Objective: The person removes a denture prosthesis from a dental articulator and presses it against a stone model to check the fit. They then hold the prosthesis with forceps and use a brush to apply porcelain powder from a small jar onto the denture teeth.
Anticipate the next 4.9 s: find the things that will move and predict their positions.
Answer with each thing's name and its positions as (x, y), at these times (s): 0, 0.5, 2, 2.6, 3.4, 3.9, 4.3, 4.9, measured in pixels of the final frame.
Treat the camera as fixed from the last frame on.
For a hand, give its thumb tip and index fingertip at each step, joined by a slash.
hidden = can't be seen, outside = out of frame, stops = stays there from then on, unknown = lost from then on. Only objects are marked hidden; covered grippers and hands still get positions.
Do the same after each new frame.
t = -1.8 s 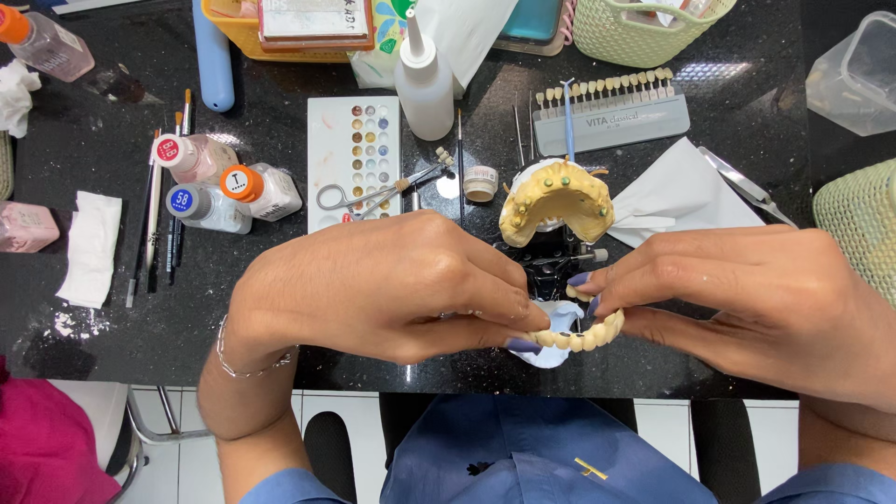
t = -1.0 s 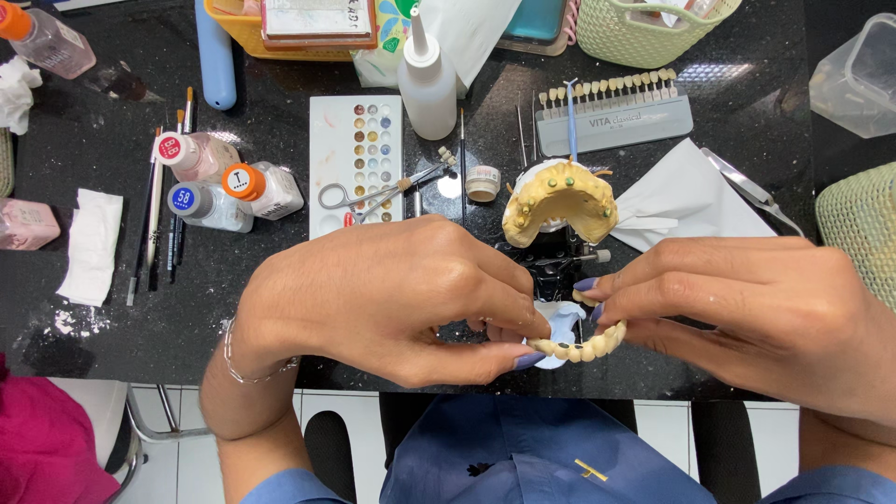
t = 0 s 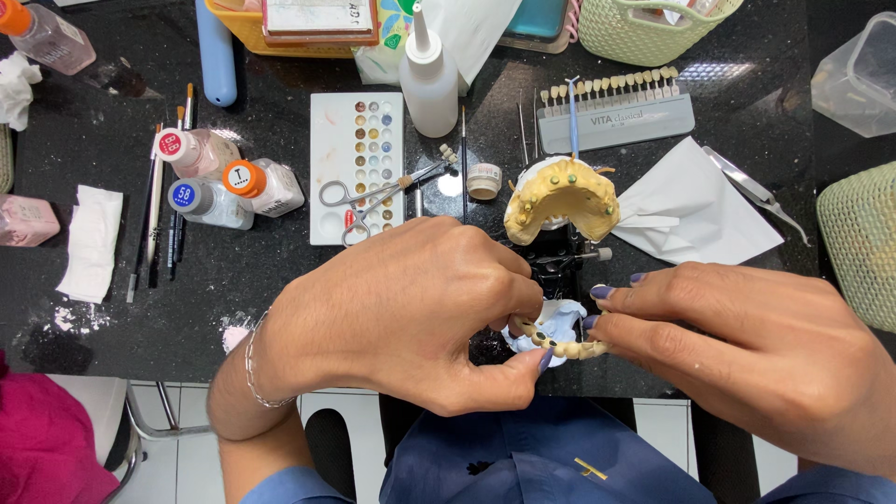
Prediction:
ceramic denture teeth arch: (564, 347) (570, 323) (577, 304) (589, 290) (616, 261) (606, 231) (550, 172) (577, 120)
left hand: (534, 371)/(490, 338) (530, 329)/(484, 314) (530, 314)/(511, 295) (572, 306)/(573, 268) (591, 273)/(609, 219) (592, 234)/(608, 193) (522, 196)/(551, 138) (538, 130)/(572, 63)
right hand: (636, 367)/(611, 319) (616, 338)/(605, 293) (628, 310)/(620, 263) (619, 320)/(623, 274) (645, 279)/(654, 230) (638, 236)/(654, 194) (592, 197)/(594, 149) (606, 138)/(605, 89)

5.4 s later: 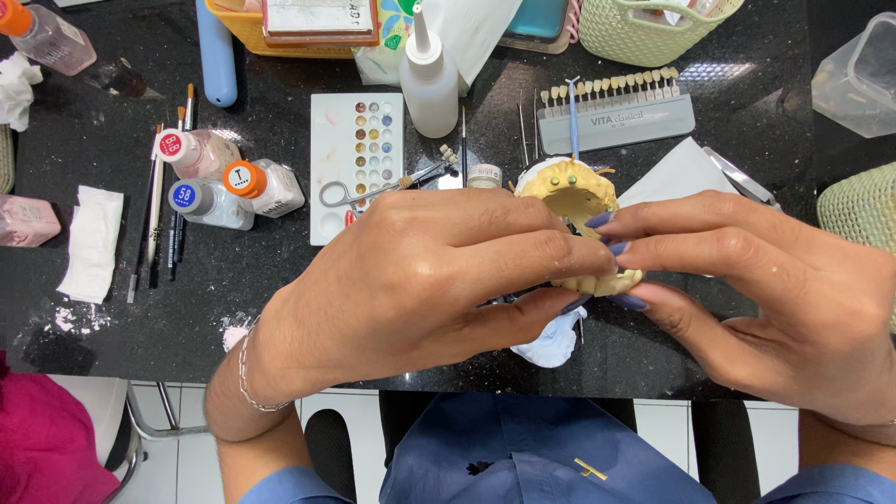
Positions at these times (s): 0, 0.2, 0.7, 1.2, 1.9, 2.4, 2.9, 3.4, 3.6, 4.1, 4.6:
ceramic denture teeth arch: (601, 283) (630, 244) (639, 244) (650, 254) (669, 270) (666, 260) (680, 275) (677, 281) (685, 243) (680, 250) (722, 269)
left hand: (574, 301)/(602, 260) (607, 252)/(636, 216) (611, 255)/(643, 221) (617, 265)/(648, 229) (634, 288)/(665, 250) (632, 272)/(676, 234) (675, 280)/(736, 224) (659, 302)/(737, 246) (667, 274)/(706, 216) (651, 261)/(686, 223) (698, 296)/(764, 250)
right hand: (642, 288)/(646, 246) (653, 243)/(653, 209) (658, 251)/(662, 216) (663, 250)/(668, 219) (682, 270)/(688, 236) (682, 257)/(687, 221) (706, 286)/(688, 248) (712, 286)/(697, 244) (713, 241)/(727, 208) (728, 250)/(737, 232) (750, 281)/(765, 259)

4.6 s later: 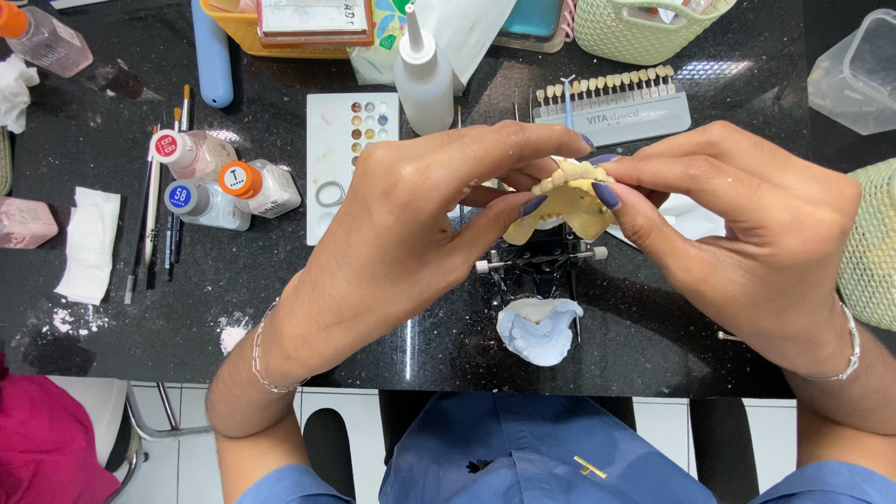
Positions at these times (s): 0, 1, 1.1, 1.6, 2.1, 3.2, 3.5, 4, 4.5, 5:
ceramic denture teeth arch: (568, 174) (614, 108) (611, 108) (605, 105) (593, 106) (597, 131) (617, 137) (627, 133) (612, 144) (625, 142)
black dental articulator with stone models: (545, 259) (545, 259) (545, 259) (545, 259) (545, 259) (584, 232) (583, 234) (588, 232) (594, 231) (596, 239)
left hand: (540, 200)/(581, 133) (577, 141)/(623, 53) (576, 139)/(628, 47) (575, 136)/(612, 75) (560, 143)/(607, 54) (603, 172)/(634, 76) (594, 139)/(641, 91) (605, 140)/(639, 78) (609, 185)/(651, 87) (604, 167)/(645, 97)
right hand: (611, 192)/(619, 165) (656, 138)/(656, 105) (656, 140)/(656, 107) (647, 134)/(658, 107) (642, 131)/(645, 102) (656, 148)/(659, 123) (653, 151)/(664, 126) (662, 161)/(676, 136) (662, 158)/(666, 134) (669, 156)/(679, 133)

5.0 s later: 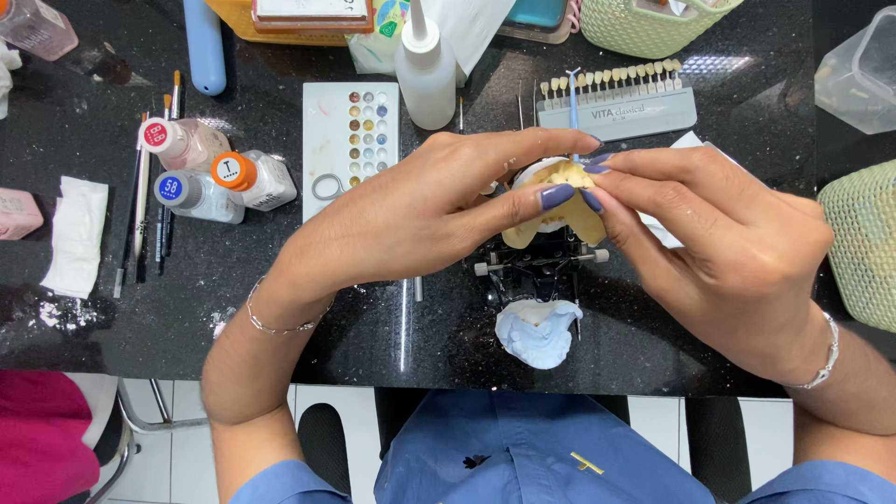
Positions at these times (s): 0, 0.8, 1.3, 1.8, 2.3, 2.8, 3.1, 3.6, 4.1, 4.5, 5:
ceramic denture teeth arch: (567, 176) (566, 180) (565, 181) (567, 188) (563, 186) (571, 186) (531, 130) (569, 163) (567, 271) (554, 296) (552, 306)
black dental articulator with stone models: (543, 260) (548, 256) (542, 257) (542, 268) (536, 265) (521, 268) (495, 246) (536, 227) (565, 267) (555, 288) (551, 299)
left hand: (550, 197)/(587, 136) (521, 231)/(577, 134) (539, 168)/(586, 120) (543, 226)/(591, 110) (578, 227)/(610, 163) (561, 165)/(581, 171) (508, 93)/(547, 122) (546, 141)/(570, 143) (557, 372)/(588, 156) (537, 374)/(582, 217) (505, 358)/(583, 229)
right hand: (602, 190)/(608, 174) (615, 227)/(600, 160) (609, 245)/(605, 160) (591, 238)/(640, 136) (518, 383)/(495, 348) (502, 388)/(485, 373) (502, 395)/(465, 364) (555, 273)/(547, 206) (565, 359)/(678, 184) (549, 364)/(605, 211) (560, 373)/(578, 239)

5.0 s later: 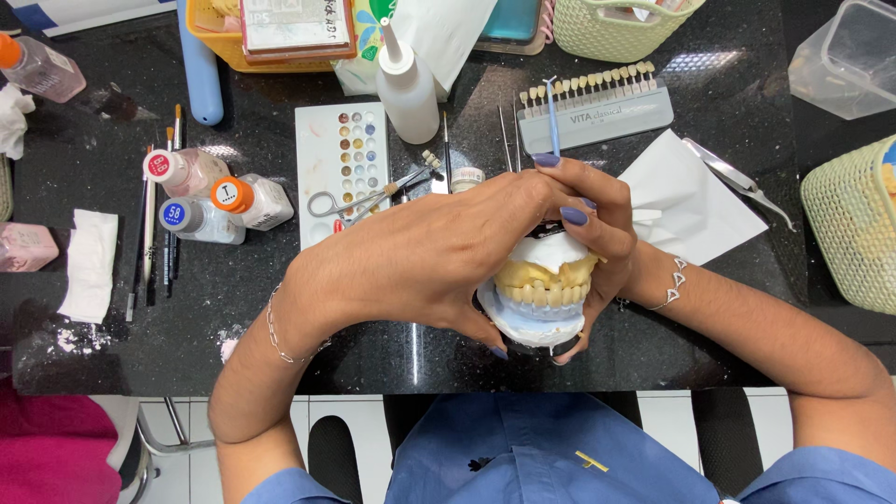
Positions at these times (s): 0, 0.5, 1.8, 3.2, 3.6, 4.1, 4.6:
ceramic denture teeth arch: (543, 293) (516, 304) (503, 349) (531, 131) (529, 101) (522, 119) (525, 136)
black dental articulator with stone models: (543, 287) (511, 283) (505, 313) (515, 258) (518, 230) (516, 240) (517, 250)
left hand: (498, 346)/(568, 212) (494, 356)/(514, 221) (503, 353)/(483, 280) (500, 335)/(533, 400) (499, 323)/(516, 297) (503, 328)/(520, 319) (508, 334)/(525, 334)
right hand: (557, 364)/(566, 224) (495, 313)/(542, 194) (531, 395)/(534, 276) (568, 248)/(551, 147) (546, 215)/(552, 141) (540, 222)/(547, 143) (540, 230)/(555, 151)

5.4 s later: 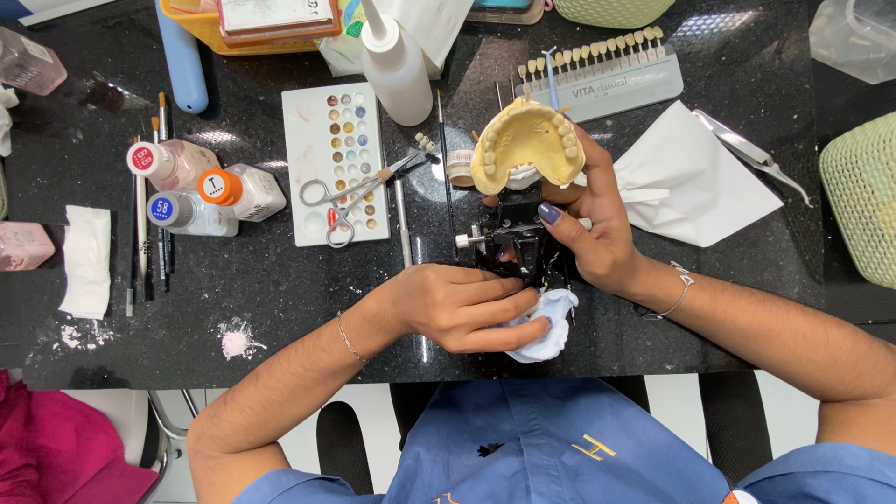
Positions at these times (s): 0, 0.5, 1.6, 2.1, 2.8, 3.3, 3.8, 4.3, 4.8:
ceramic denture teeth arch: (526, 115) (542, 104) (567, 104) (547, 238) (523, 280) (531, 302) (530, 287) (525, 285) (523, 288)
black dental articulator with stone models: (522, 231) (528, 226) (538, 221) (539, 248) (524, 265) (527, 278) (528, 267) (521, 244) (519, 234)
left hand: (519, 316)/(541, 316) (517, 310)/(531, 318) (520, 303)/(545, 312) (522, 350)/(512, 261) (515, 313)/(492, 198) (518, 340)/(503, 294) (525, 312)/(496, 232) (516, 295)/(525, 312) (527, 284)/(542, 311)
right hand: (549, 211)/(563, 126) (577, 201)/(557, 122) (623, 189)/(585, 113) (569, 237)/(576, 159) (582, 263)/(564, 202) (577, 342)/(562, 223) (544, 323)/(541, 207) (538, 304)/(552, 222) (534, 295)/(542, 229)

